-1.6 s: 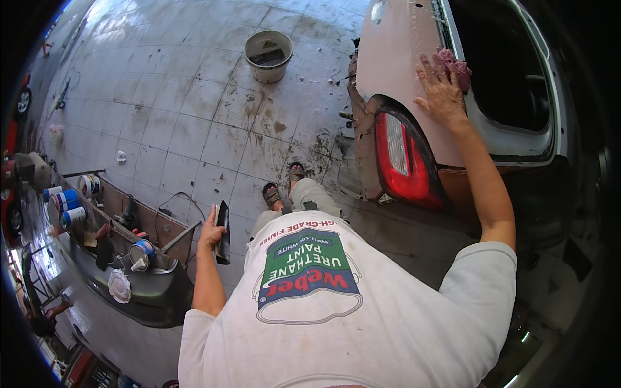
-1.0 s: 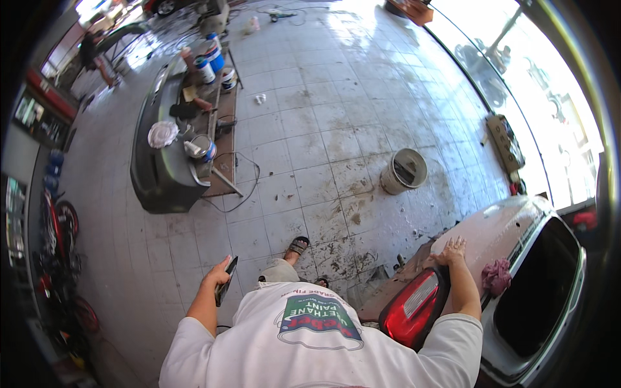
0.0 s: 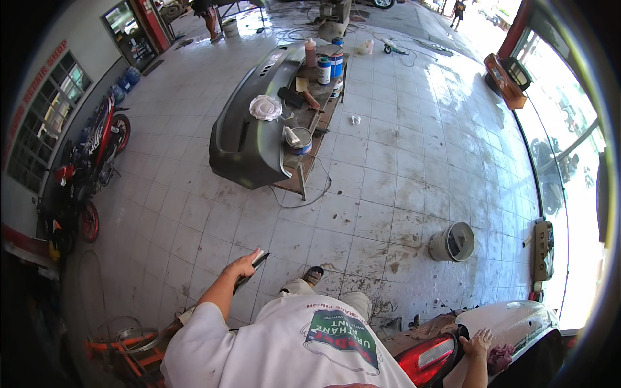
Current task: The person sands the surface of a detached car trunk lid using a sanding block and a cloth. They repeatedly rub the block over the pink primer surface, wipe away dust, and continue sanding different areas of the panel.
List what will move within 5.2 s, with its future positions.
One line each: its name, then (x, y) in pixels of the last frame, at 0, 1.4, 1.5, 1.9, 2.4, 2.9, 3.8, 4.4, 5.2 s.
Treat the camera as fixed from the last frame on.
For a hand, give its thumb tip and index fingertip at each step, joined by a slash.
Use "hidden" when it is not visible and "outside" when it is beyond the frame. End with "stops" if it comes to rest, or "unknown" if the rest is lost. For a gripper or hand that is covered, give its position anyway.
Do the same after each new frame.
white sanding block wrapped in black sandpaper: (251, 269) (312, 241) (351, 233) (408, 232) (403, 235) (424, 250) (473, 308) (480, 296) (478, 326)
pink cloth: (500, 358) (500, 358) (500, 358) (500, 358) (500, 358) (500, 358) (500, 358) (500, 358) (510, 341)
left hand: (249, 272)/(256, 249) (315, 244)/(325, 217) (353, 233)/(363, 207) (411, 248)/(413, 231) (400, 215)/(405, 207) (432, 232)/(437, 241) (485, 301)/(488, 293) (489, 281)/(480, 307) (478, 333)/(484, 323)
right hand: (460, 337)/(483, 328) (410, 273)/(411, 268) (398, 248)/(397, 244) (422, 237)/(408, 221) (420, 240)/(407, 226) (440, 246)/(441, 236) (478, 299)/(481, 321) (488, 340)/(515, 345) (503, 340)/(511, 339)

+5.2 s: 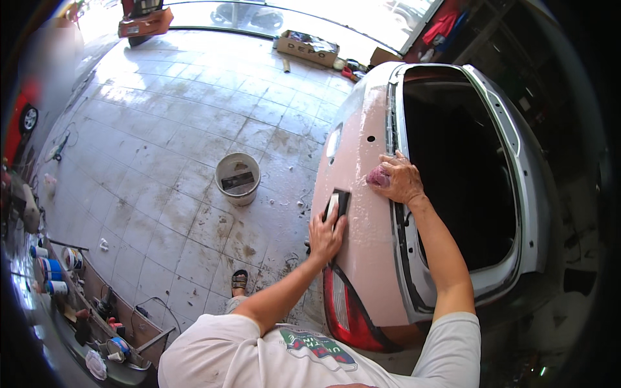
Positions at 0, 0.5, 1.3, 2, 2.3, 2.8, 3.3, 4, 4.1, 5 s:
white sanding block wrapped in black sandpaper: (335, 215) (323, 189) (329, 216) (323, 214) (312, 216) (313, 218) (324, 219) (341, 232) (315, 219) (318, 216)
pink cloth: (380, 177) (383, 158) (382, 156) (385, 150) (388, 145) (391, 145) (391, 147) (397, 147) (393, 142) (409, 146)
left hand: (345, 219)/(336, 202) (330, 184)/(317, 172) (334, 222)/(332, 208) (333, 214)/(325, 203) (328, 218)/(322, 206) (324, 216)/(318, 207) (330, 215)/(322, 207) (352, 237)/(343, 221) (333, 223)/(325, 211) (328, 223)/(323, 210)
right hand: (373, 186)/(379, 168) (376, 163)/(377, 149) (377, 161)/(382, 145) (378, 155)/(381, 141) (381, 151)/(382, 141) (382, 150)/(383, 139) (380, 152)/(384, 136) (387, 151)/(387, 143) (385, 148)/(384, 140) (401, 150)/(399, 142)

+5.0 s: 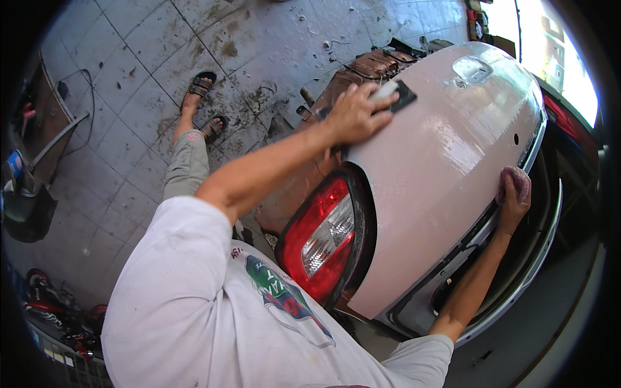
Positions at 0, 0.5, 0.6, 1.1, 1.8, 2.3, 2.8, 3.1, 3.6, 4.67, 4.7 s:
white sanding block wrapped in black sandpaper: (380, 105) (378, 125) (364, 145) (375, 123) (407, 93) (401, 96) (414, 80) (462, 47) (462, 49) (479, 55) (476, 46)
pink cloth: (514, 183) (511, 196) (509, 202) (508, 204) (507, 202) (513, 187) (520, 177) (524, 174) (524, 173) (514, 159) (515, 155)
left hand: (384, 125)/(392, 106) (382, 145)/(391, 122) (366, 168)/(381, 145) (370, 142)/(386, 123) (398, 110)/(412, 95) (398, 113)/(411, 93) (415, 93)/(423, 80) (463, 58)/(464, 58) (472, 56)/(471, 56) (489, 64)/(489, 57) (487, 62)/(486, 56)
right hand: (509, 175)/(514, 168) (504, 188)/(523, 172) (502, 193)/(523, 178) (498, 198)/(516, 182) (496, 197)/(513, 179) (503, 185)/(517, 167) (511, 176)/(523, 162) (513, 170)/(524, 158) (514, 170)/(524, 159) (508, 153)/(517, 143) (508, 151)/(518, 141)

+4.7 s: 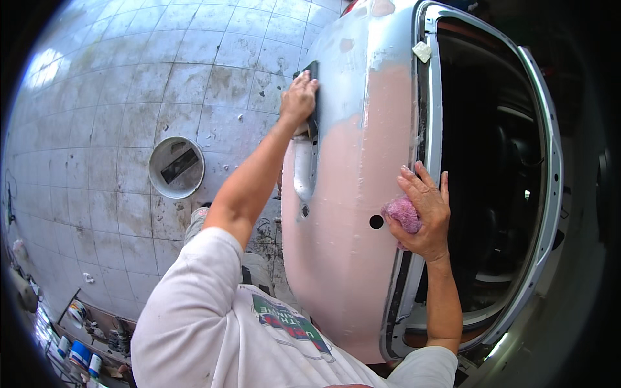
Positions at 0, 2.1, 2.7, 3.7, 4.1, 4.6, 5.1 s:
white sanding block wrapped in black sandpaper: (308, 97) (371, 58) (372, 41) (371, 33) (363, 59) (339, 86) (386, 65)
pink cloth: (402, 214) (428, 50) (422, 41) (420, 35) (433, 39) (413, 75) (444, 149)
left hand: (329, 97)/(326, 83) (384, 51)/(387, 35) (382, 42)/(386, 28) (390, 37)/(388, 23) (376, 64)/(384, 44) (353, 88)/(363, 69) (411, 61)/(410, 40)
right hand: (391, 220)/(399, 192) (415, 48)/(432, 47) (416, 45)/(429, 43) (418, 41)/(429, 40) (423, 35)/(438, 39) (408, 78)/(417, 70) (434, 152)/(451, 133)

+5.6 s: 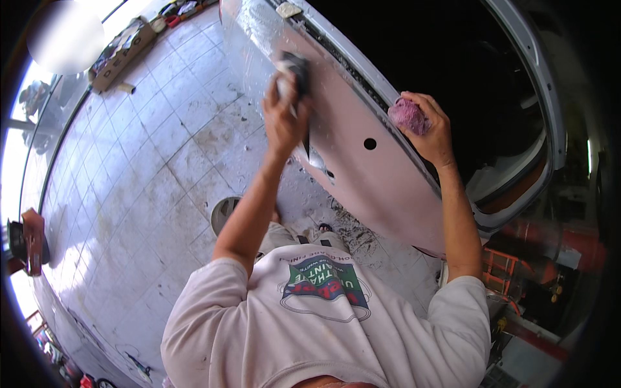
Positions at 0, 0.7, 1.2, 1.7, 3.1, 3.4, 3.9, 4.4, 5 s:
white sanding block wrapped in black sandpaper: (294, 92) (314, 141) (339, 146) (321, 155) (330, 343) (301, 348) (232, 337) (183, 322) (99, 261)
pink cloth: (408, 115) (386, 123) (388, 112) (358, 77) (340, 55) (321, 104) (270, 184) (242, 233) (110, 261)
left hand: (308, 100)/(294, 75) (318, 127)/(297, 120) (343, 140)/(320, 131) (328, 152)/(313, 139) (335, 341)/(329, 341) (300, 345)/(292, 347) (229, 331)/(219, 328) (175, 316)/(173, 316) (91, 253)/(95, 249)
right hand: (398, 124)/(403, 94) (382, 133)/(383, 115) (380, 121)/(382, 104) (354, 88)/(350, 71) (337, 62)/(336, 43) (314, 111)/(319, 96) (328, 265)/(327, 261) (226, 230)/(227, 226) (91, 256)/(103, 251)

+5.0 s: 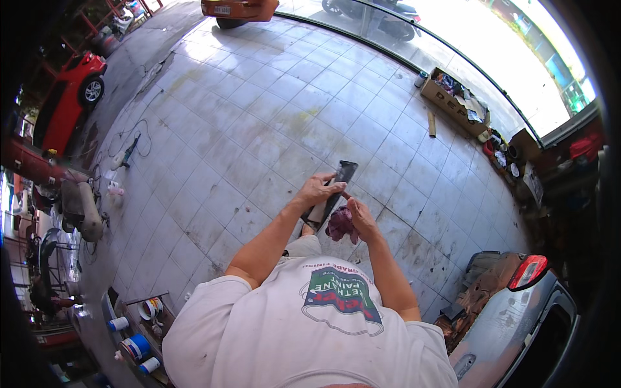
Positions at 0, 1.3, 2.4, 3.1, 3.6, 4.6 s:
white sanding block wrapped in black sandpaper: (329, 196) (484, 239) (494, 305) (486, 354) (457, 345) (431, 345)
pink cloth: (342, 224) (461, 239) (491, 284) (491, 334) (467, 328) (447, 327)
small cream-colored pad: (527, 341) (527, 341) (527, 341) (527, 341) (523, 343) (454, 356)
left hand: (342, 185)/(335, 179) (487, 236)/(501, 238) (498, 279)/(501, 294) (494, 329)/(490, 340) (515, 340)/(517, 349) (452, 333)/(444, 339)
right hand: (348, 198)/(341, 199) (483, 236)/(477, 229) (498, 306)/(491, 305) (491, 358)/(479, 367) (455, 352)/(452, 355) (432, 353)/(424, 354)

